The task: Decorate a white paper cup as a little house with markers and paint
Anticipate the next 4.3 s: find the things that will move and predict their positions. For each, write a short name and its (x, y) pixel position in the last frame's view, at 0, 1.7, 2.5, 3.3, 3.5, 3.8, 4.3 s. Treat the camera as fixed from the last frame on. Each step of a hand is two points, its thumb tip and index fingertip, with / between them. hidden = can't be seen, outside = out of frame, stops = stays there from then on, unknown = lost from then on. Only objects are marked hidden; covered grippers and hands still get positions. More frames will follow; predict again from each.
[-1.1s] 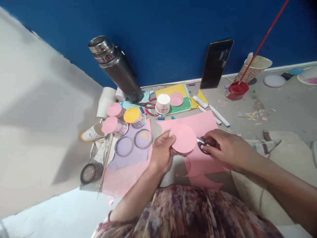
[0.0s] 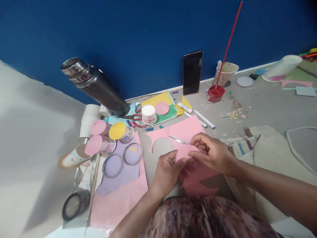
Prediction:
left hand: (191, 156)/(194, 161) (181, 152)/(181, 160) (184, 154)/(181, 162) (187, 163)/(189, 167) (187, 165)/(189, 170) (189, 165)/(189, 170) (190, 165)/(179, 161)
right hand: (190, 153)/(192, 147) (184, 161)/(203, 158) (189, 160)/(199, 162) (189, 161)/(194, 159) (190, 161)/(193, 160) (192, 162)/(195, 160) (191, 163)/(191, 159)

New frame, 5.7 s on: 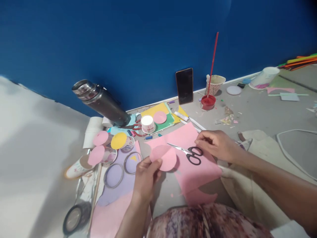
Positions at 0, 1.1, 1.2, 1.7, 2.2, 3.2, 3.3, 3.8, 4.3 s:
pink paper circle: (164, 157) (148, 142) (148, 141) (156, 144) (159, 145) (160, 148) stops
black-handled scissors: (187, 152) (185, 157) (185, 157) (183, 165) (183, 164) (185, 164) (184, 165) stops
left hand: (163, 159)/(161, 164) (145, 145)/(150, 147) (145, 145)/(150, 145) (153, 145)/(157, 147) (157, 147)/(161, 148) (158, 150)/(162, 152) (158, 150)/(163, 152) (159, 150)/(164, 149) (158, 153)/(163, 153)
right hand: (194, 144)/(199, 149) (188, 165)/(193, 170) (188, 161)/(189, 170) (182, 178)/(195, 172) (185, 177)/(195, 175) (186, 175)/(197, 177) (185, 177)/(197, 178) (189, 179)/(197, 180) (187, 179)/(200, 178)

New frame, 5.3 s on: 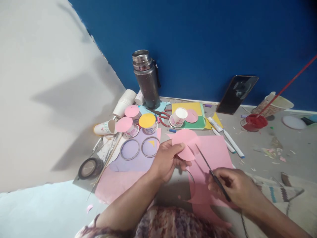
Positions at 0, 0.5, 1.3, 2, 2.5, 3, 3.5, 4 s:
pink paper circle: (186, 143) (183, 139) (190, 147) (204, 164) (204, 165) (210, 170) (207, 171) (206, 174)
black-handled scissors: (212, 173) (209, 163) (213, 166) hidden hidden (215, 173) stops
left hand: (188, 144)/(187, 149) (190, 145)/(184, 145) (202, 156)/(193, 148) (211, 165)/(204, 156) (207, 160)/(195, 156) (206, 163)/(197, 162) (207, 165)/(199, 163) (205, 166)/(199, 165)
right hand: (206, 180)/(222, 189) (214, 170)/(216, 169) (221, 173)/(224, 174) (212, 171)/(219, 175) (212, 171)/(216, 173) (217, 162)/(225, 173) (214, 169)/(221, 177) (214, 170)/(219, 179)

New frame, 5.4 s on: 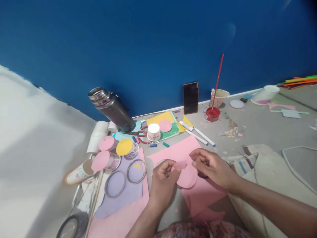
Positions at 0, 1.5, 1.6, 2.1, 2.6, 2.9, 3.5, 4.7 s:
pink paper circle: (186, 175) (169, 161) (169, 163) (170, 169) (172, 171) (172, 171) (175, 172) (177, 175)
white glue tube: (186, 126) (187, 137) (185, 150) (180, 158) (180, 160) (180, 161) (177, 164) (181, 163)
left hand: (182, 168)/(181, 171) (165, 160)/(163, 163) (165, 162)/(161, 164) (170, 164)/(166, 152) (171, 162)/(168, 155) (169, 162)/(165, 155) (169, 167)/(169, 153) (173, 169)/(171, 152)
right hand: (192, 162)/(191, 160) (189, 139)/(192, 140) (185, 151)/(189, 153) (180, 162)/(181, 160) (181, 164)/(182, 163) (181, 162)/(179, 161) (176, 164)/(182, 165) (177, 163)/(188, 166)

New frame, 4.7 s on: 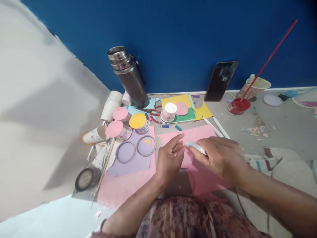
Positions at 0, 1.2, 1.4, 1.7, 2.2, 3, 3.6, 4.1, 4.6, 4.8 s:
pink paper circle: (186, 157) (185, 159) (188, 161) (184, 157) (186, 157) (183, 157) (185, 155) (185, 152) (186, 152) (188, 149)
white glue tube: (196, 147) (194, 152) (197, 144) (195, 153) (199, 141) (190, 154) (201, 135) (203, 132) (200, 135) (200, 136)
left hand: (184, 151)/(183, 135) (184, 151)/(179, 133) (185, 152)/(180, 134) (183, 150)/(177, 131) (186, 153)/(178, 132) (183, 153)/(178, 133) (185, 152)/(181, 136) (184, 151)/(180, 136) (184, 149)/(176, 136) (184, 147)/(178, 142)
right hand: (192, 146)/(201, 151) (192, 151)/(197, 155) (197, 143)/(200, 147) (194, 150)/(196, 152) (196, 143)/(196, 139) (191, 154)/(187, 150) (198, 137)/(197, 134) (200, 127)/(202, 134) (198, 132)/(199, 136) (196, 133)/(198, 137)

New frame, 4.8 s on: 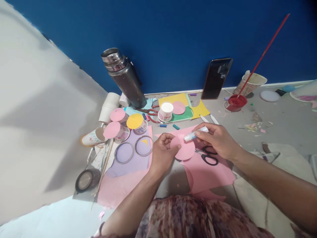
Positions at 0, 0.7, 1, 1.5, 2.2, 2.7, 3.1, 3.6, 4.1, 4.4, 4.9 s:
pink paper circle: (184, 148) (189, 152) (189, 158) (191, 161) (195, 170) (193, 167) (194, 166) (192, 162) (190, 160) (183, 149) (184, 149)
white glue tube: (196, 134) (196, 138) (197, 142) (198, 144) (199, 148) (200, 146) (198, 145) (202, 137) (201, 141) (204, 118) (196, 130)
left hand: (181, 146)/(175, 141) (185, 147)/(185, 150) (188, 150)/(188, 156) (191, 154)/(186, 157) (201, 164)/(189, 165) (197, 157)/(185, 160) (199, 156)/(188, 163) (196, 155)/(187, 160) (190, 149)/(183, 155) (178, 142)/(172, 148) (183, 144)/(176, 150)
right hand: (191, 131)/(194, 135) (191, 134)/(195, 140) (190, 140)/(196, 145) (191, 141)/(196, 146) (196, 144)/(196, 149) (196, 144)/(197, 147) (194, 141)/(195, 144) (198, 132)/(200, 137) (199, 133)/(200, 139) (204, 119)/(202, 115) (190, 139)/(191, 128)

